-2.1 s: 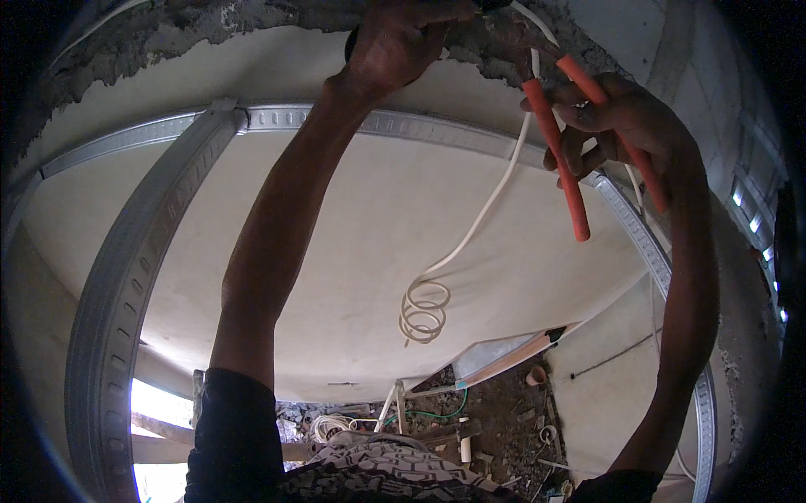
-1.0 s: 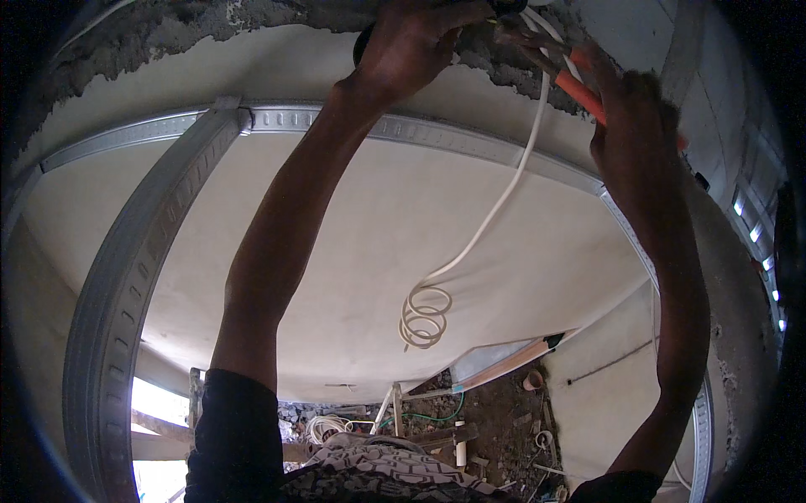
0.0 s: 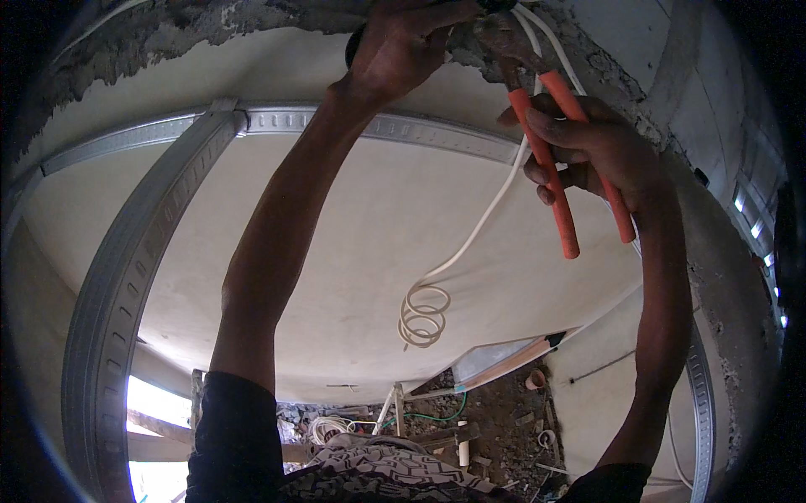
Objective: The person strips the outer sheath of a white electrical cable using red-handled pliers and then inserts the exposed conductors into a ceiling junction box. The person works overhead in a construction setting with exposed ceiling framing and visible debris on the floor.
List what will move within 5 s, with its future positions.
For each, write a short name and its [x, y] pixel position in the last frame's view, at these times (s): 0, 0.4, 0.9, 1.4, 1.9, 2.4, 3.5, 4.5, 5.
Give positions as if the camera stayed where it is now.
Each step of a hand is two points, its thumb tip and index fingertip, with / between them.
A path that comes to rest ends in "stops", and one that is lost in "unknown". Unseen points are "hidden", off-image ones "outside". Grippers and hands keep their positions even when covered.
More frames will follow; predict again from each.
red-handled pliers: [554, 123] [559, 99] [545, 124] [558, 91] [550, 138] [558, 122] [576, 75] [545, 129] [553, 121]
right hand: [530, 113]/[517, 122] [569, 115]/[567, 72] [533, 120]/[508, 110] [576, 104]/[564, 54] [538, 139]/[520, 124] [551, 124]/[521, 105] [604, 74]/[579, 28] [535, 111]/[501, 111] [529, 112]/[517, 117]

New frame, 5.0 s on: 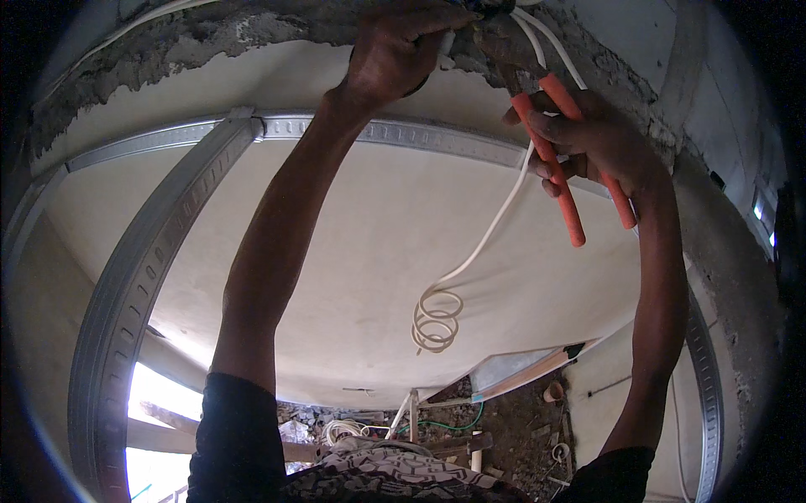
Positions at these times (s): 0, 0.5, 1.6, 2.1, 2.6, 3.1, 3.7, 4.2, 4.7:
red-handled pliers: [554, 123] [559, 87] [546, 126] [501, 72] [523, 49] [497, 62] [506, 49] [577, 138] [548, 118]
bunch of thin colored wire ends: [476, 20] [474, 21] [463, 14] [463, 18] [459, 11] [460, 20] [467, 29] [471, 37] [477, 36]
left hand: [434, 24]/[464, 11] [438, 23]/[460, 15] [438, 23]/[442, 16] [434, 33]/[444, 19] [418, 29]/[441, 22] [432, 33]/[452, 28] [445, 32]/[460, 28] [435, 28]/[460, 32] [444, 26]/[464, 31]
right hand: [527, 114]/[520, 121] [573, 101]/[568, 58] [536, 71]/[515, 81] [483, 24]/[481, 25] [493, 8]/[494, 14] [448, 36]/[468, 46] [490, 41]/[502, 32] [558, 108]/[570, 113] [549, 120]/[548, 85]

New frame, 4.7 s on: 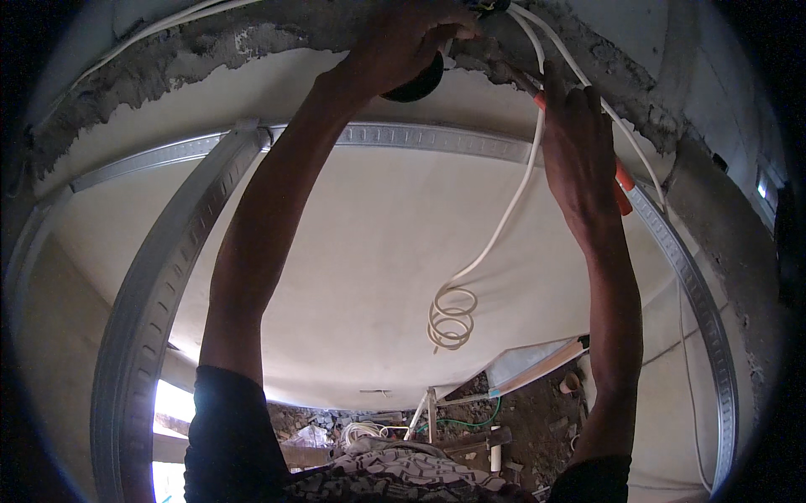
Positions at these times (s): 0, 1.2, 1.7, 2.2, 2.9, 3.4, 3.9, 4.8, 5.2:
red-handled pliers: [554, 111] [561, 110] [569, 100] [562, 120] [551, 123] [532, 114] [550, 122] [552, 129] [539, 134]
left hand: [445, 25]/[465, 28] [454, 29]/[472, 27] [454, 36]/[474, 32] [444, 39]/[474, 33] [441, 33]/[475, 27] [438, 33]/[474, 30] [437, 37]/[470, 31] [435, 35]/[475, 33] [426, 34]/[469, 29]
right hand: [554, 113]/[552, 78] [558, 101]/[543, 49] [560, 87]/[547, 42] [535, 128]/[540, 99] [518, 117]/[537, 124] [527, 119]/[538, 81] [509, 110]/[530, 124] [523, 106]/[507, 116] [504, 124]/[506, 126]

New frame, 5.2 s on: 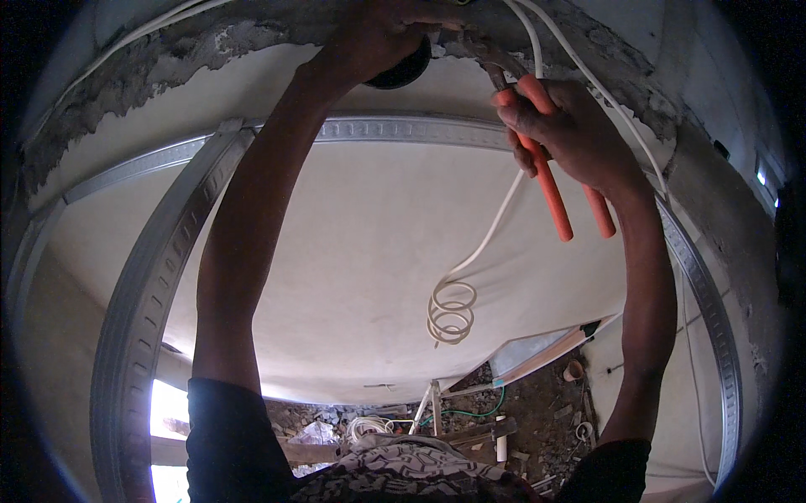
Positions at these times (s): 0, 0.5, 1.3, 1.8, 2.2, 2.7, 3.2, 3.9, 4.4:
red-handled pliers: [535, 123] [515, 138] [512, 139] [492, 149] [483, 160] [477, 160] [552, 275] [520, 15] [526, 23]
bunch of thin colored wire ends: [463, 28] [465, 29] [466, 31] [465, 32] [467, 36] [466, 39] [467, 32] outside outside
left hand: [413, 23]/[457, 16] [418, 25]/[466, 13] [419, 34]/[466, 19] [420, 29]/[457, 21] [432, 30]/[462, 27] [428, 32]/[460, 28] [432, 30]/[462, 25] [447, 5]/outside [444, 6]/outside
right hand: [498, 114]/[500, 116] [494, 110]/[471, 129] [482, 131]/[490, 132] [469, 135]/[461, 147] [470, 138]/[440, 143] [470, 140]/[435, 151] [534, 271]/[523, 249] outside outside/[490, 9]

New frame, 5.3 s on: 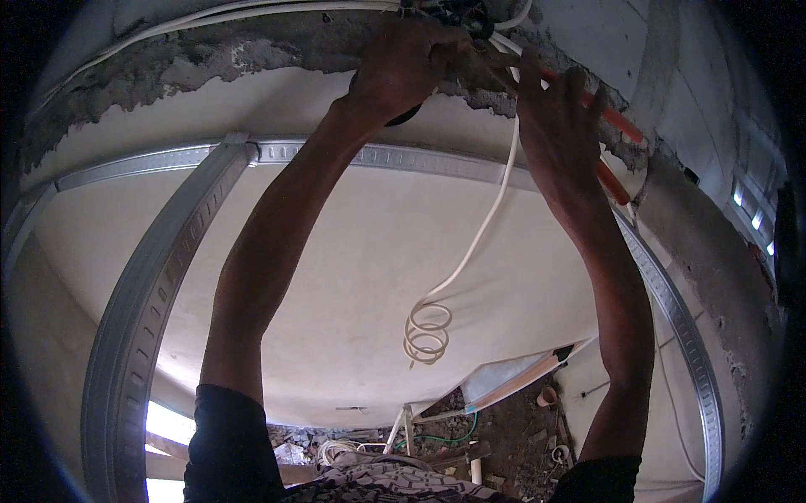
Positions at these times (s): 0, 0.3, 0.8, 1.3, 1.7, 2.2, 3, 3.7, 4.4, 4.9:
red-handled pliers: [554, 98] [555, 107] [558, 104] [550, 128] [527, 102] [532, 124] [549, 126] [543, 132] [532, 122] [525, 147]
bunch of thin colored wire ends: [474, 44] [473, 43] [474, 41] [475, 42] [470, 42] [471, 43] [468, 43] [466, 47] [458, 53] [454, 53]
left hand: [455, 47]/[464, 43] [453, 46]/[463, 41] [449, 46]/[464, 39] [444, 48]/[461, 38] [445, 42]/[459, 38] [444, 45]/[456, 41] [436, 51]/[453, 39] [440, 49]/[455, 44] [452, 47]/[451, 38] [449, 47]/[461, 36]
right hand: [539, 97]/[527, 49] [539, 102]/[531, 63] [538, 94]/[532, 57] [521, 128]/[525, 89] [526, 104]/[526, 88] [521, 125]/[529, 90] [526, 140]/[528, 100] [519, 152]/[511, 126] [521, 134]/[530, 117] [512, 145]/[501, 156]

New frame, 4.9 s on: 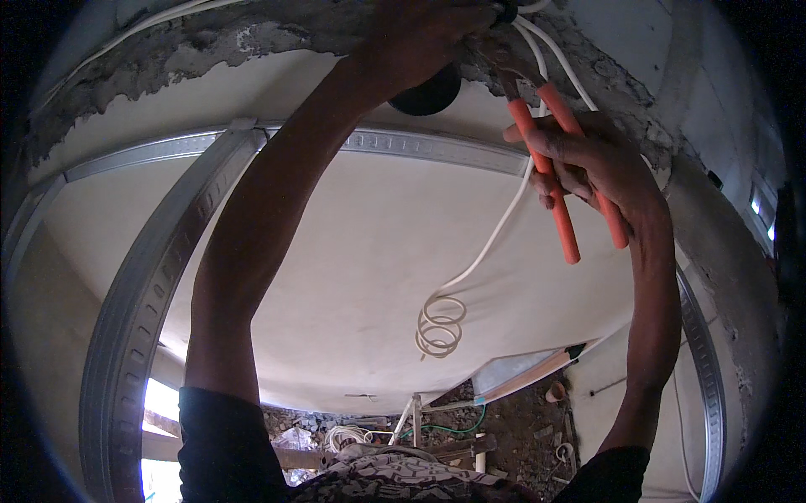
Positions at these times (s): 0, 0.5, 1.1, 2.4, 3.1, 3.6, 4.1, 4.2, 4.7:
red-handled pliers: [549, 138] [534, 155] [597, 281] [543, 148] [535, 141] [521, 162] [517, 165] [515, 170] [546, 228]
bunch of thin colored wire ends: [474, 35] [476, 35] [489, 38] [484, 37] [483, 42] [485, 40] [481, 41] [489, 40] [489, 37]
left hand: [468, 29]/[481, 17] [463, 33]/[477, 24] [470, 37]/[480, 30] [451, 32]/[471, 20] [456, 36]/[477, 28] stops
right hand: [536, 135]/[523, 146] [523, 135]/[501, 152] [586, 283]/[573, 260] [517, 134]/[518, 151] [526, 147]/[527, 141] [509, 151]/[490, 162] [512, 153]/[483, 164] [526, 151]/[475, 161] [542, 214]/[542, 201]

